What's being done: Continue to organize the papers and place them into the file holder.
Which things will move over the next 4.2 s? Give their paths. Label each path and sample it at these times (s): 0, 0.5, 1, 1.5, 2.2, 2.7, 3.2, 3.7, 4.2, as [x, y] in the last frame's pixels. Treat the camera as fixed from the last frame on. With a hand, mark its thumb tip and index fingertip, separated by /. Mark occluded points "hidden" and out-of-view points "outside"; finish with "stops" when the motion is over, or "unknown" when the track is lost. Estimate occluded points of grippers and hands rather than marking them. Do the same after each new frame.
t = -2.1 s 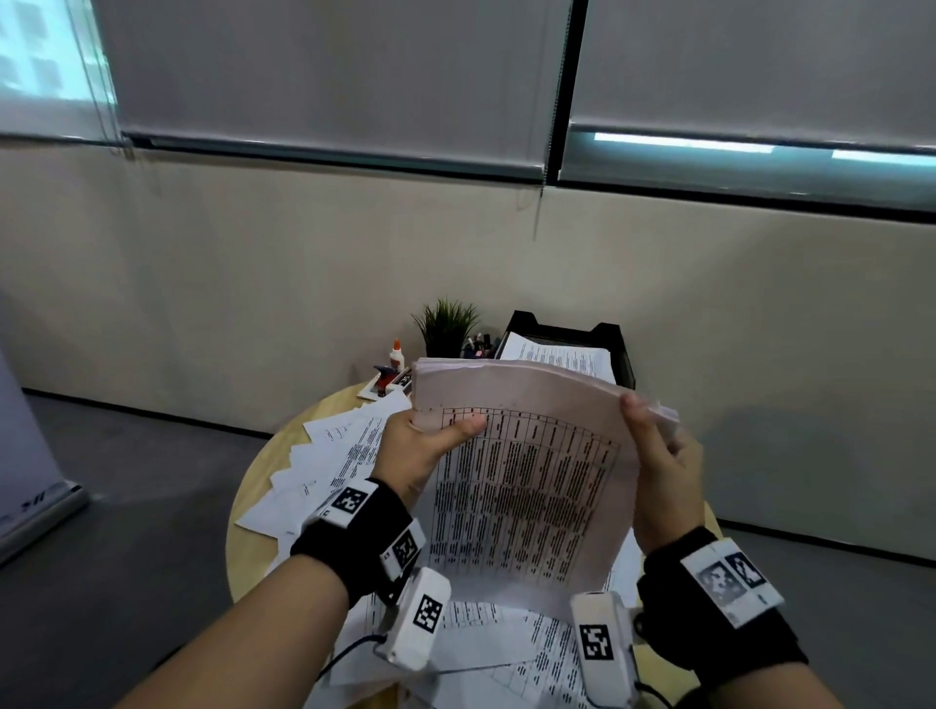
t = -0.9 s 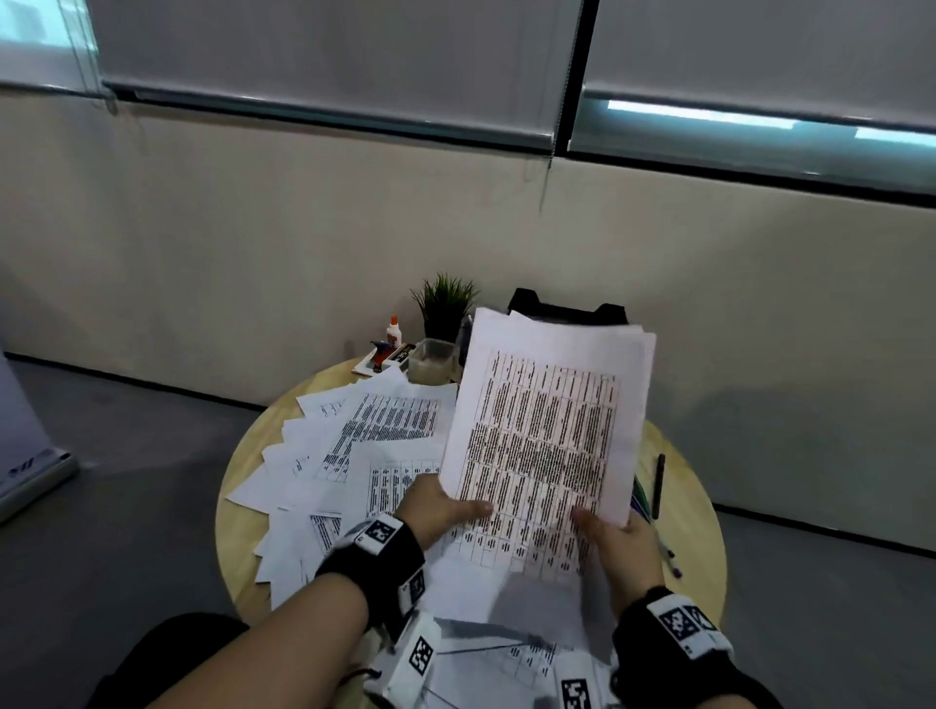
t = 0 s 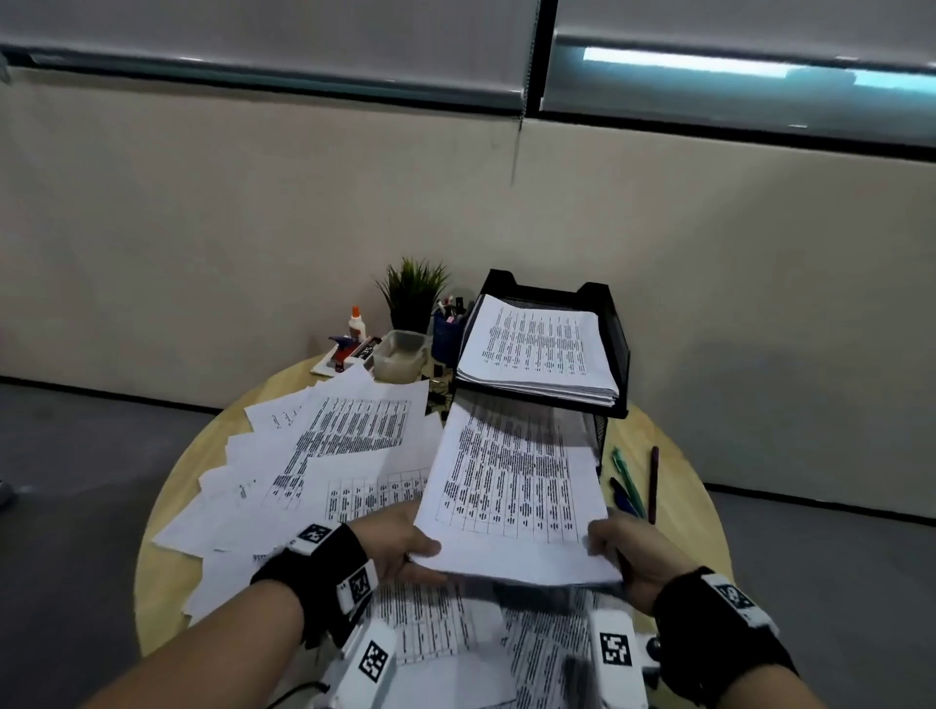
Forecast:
stack of printed papers: [519, 490] [530, 430] stops
stack of printed papers: [383, 504] [383, 504] [383, 504] [383, 504] [377, 591] [365, 582] [361, 571] [423, 630] [468, 652]
left hand: [440, 553]/[462, 518] [469, 450]/[464, 437] [466, 429]/[454, 433] [458, 575]/[451, 543] [420, 704]/[413, 609] [405, 634]/[406, 605] [387, 650]/[403, 626] [446, 699]/[442, 704] [326, 563]/[289, 544]
right hand: [576, 551]/[583, 527] [582, 480]/[578, 465] [574, 458]/[584, 470] [551, 554]/[569, 558] [592, 643]/[624, 623] [590, 627]/[606, 580] [552, 619]/[575, 593] [553, 580]/[534, 616] [577, 655]/[592, 661]

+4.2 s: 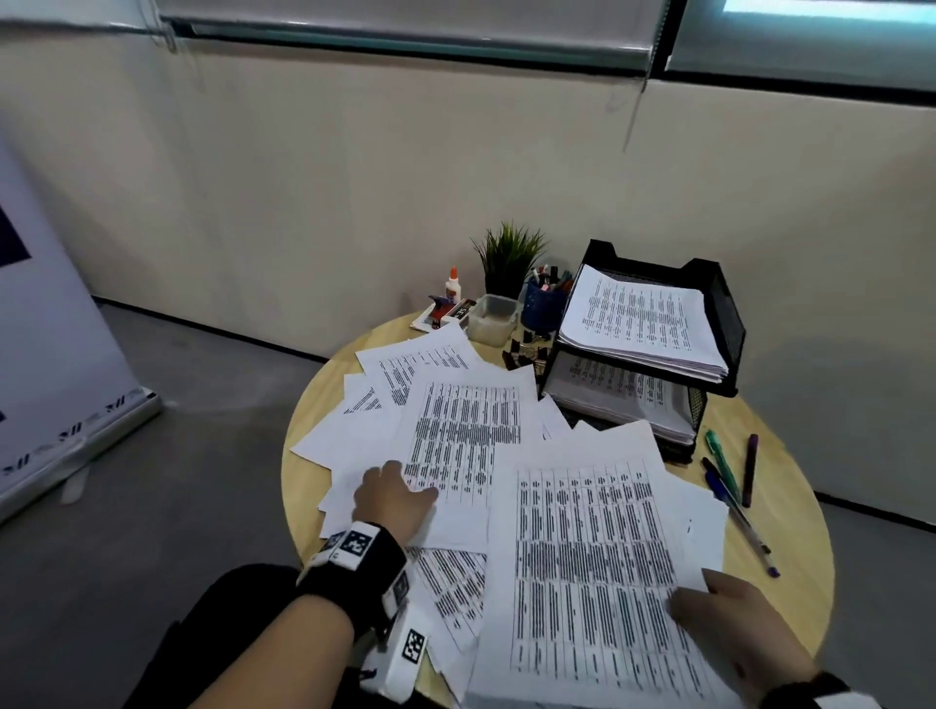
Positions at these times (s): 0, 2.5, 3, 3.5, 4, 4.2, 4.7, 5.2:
stack of printed papers: [588, 567] hidden [560, 530] [531, 521] [556, 561] [538, 570] [522, 563] [570, 535]

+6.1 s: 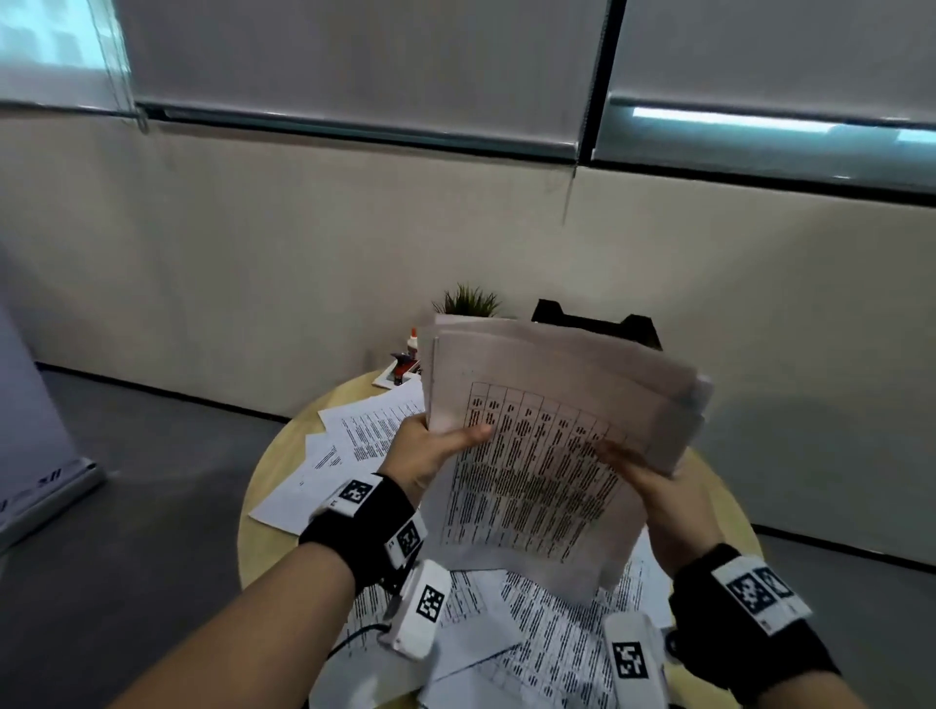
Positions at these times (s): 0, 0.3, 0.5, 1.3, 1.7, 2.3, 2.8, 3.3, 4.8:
stack of printed papers: [544, 460] [554, 456] [553, 470] [559, 486] [564, 494] [579, 552] [555, 561] [537, 608] [506, 594]
left hand: [491, 428]/[480, 414] [496, 414]/[485, 397] [499, 441]/[487, 423] [505, 491]/[488, 485] [502, 517]/[496, 512] [381, 591]/[337, 563] [381, 554]/[349, 505] [451, 588]/[441, 598] [418, 600]/[417, 597]
right hand: [597, 450]/[599, 430] [608, 433]/[609, 416] [592, 459]/[605, 427] [583, 507]/[592, 485] [603, 534]/[597, 526] [612, 596]/[641, 596] [595, 608]/[613, 608] [593, 647]/[612, 636] [673, 600]/[658, 596]

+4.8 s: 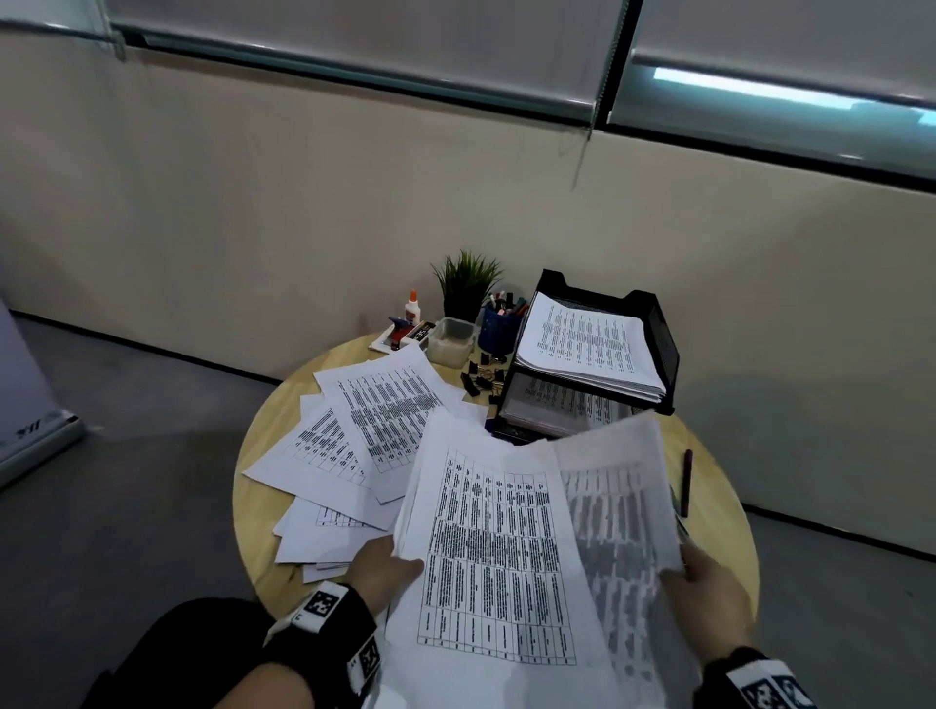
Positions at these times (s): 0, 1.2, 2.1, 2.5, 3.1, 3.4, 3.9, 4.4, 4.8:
stack of printed papers: [505, 558] [529, 572] [531, 503] [584, 438] [578, 473] [576, 482] [541, 509] [560, 509] [576, 440]
left hand: [417, 562]/[415, 559] [423, 527]/[424, 548] [465, 526]/[458, 480] [496, 440]/[481, 407] [507, 448]/[496, 432] [510, 490]/[489, 477] [498, 570]/[485, 543] [470, 590]/[507, 560] [506, 487]/[522, 466]
right hand: [669, 569]/[655, 564] [599, 587]/[613, 595] [580, 547]/[574, 517] [622, 471]/[621, 428] [623, 457]/[620, 428] [602, 502]/[604, 476] [552, 590]/[572, 590] [590, 586]/[582, 571] [622, 529]/[606, 495]

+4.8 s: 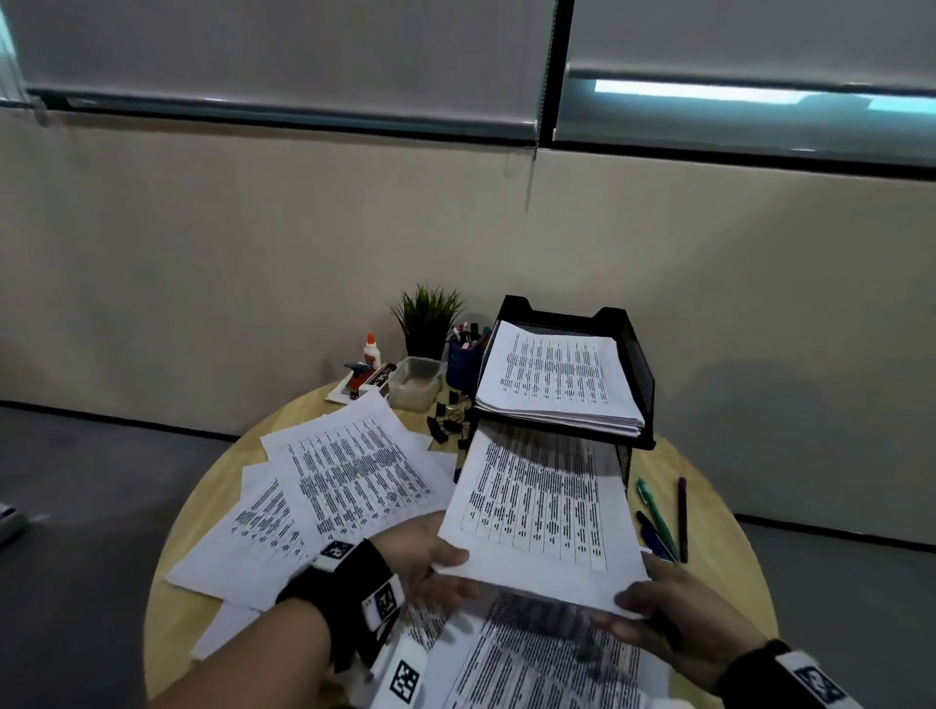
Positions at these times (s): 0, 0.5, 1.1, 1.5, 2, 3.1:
stack of printed papers: [541, 504] [549, 452] stops
loose bunch of printed papers: [541, 665] [541, 665] [541, 665] [541, 665] [563, 683] [618, 647]
left hand: [470, 563]/[489, 533] [486, 471]/[487, 457] [496, 487]/[469, 469] [453, 661]/[427, 653] outside [434, 670]/[443, 652]
right hand: [611, 601]/[589, 558] [605, 490]/[601, 476] [606, 519]/[622, 547] [584, 663]/[635, 669] outside outside/[712, 693]

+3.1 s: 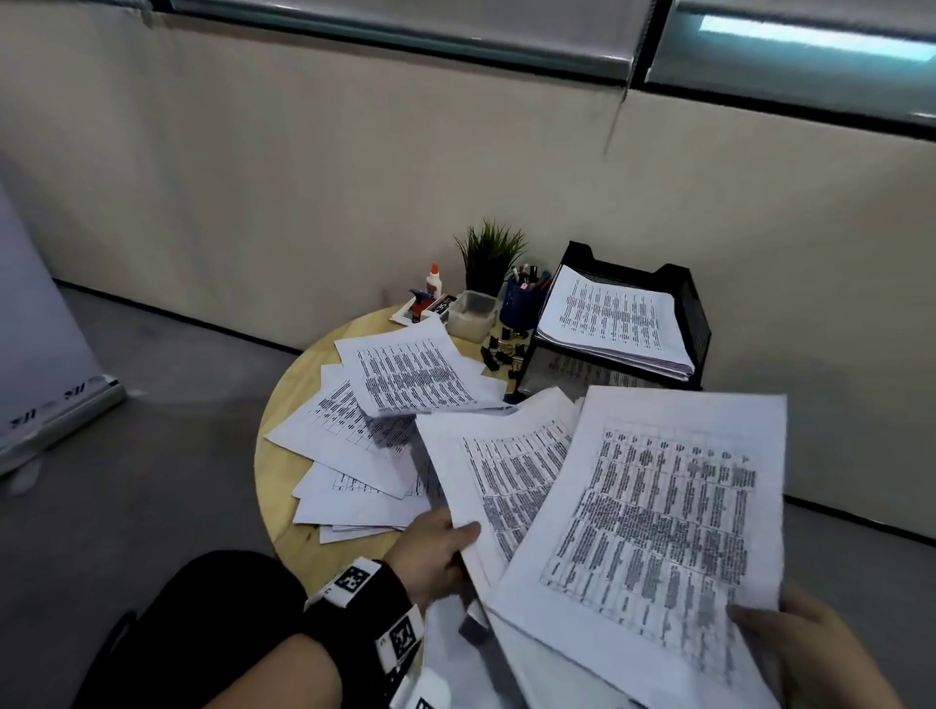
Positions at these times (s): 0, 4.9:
loose bunch of printed papers: [643, 538] [549, 541]
left hand: [487, 531]/[493, 522] [399, 531]/[403, 525]
right hand: [720, 612]/[718, 588] [639, 594]/[633, 563]

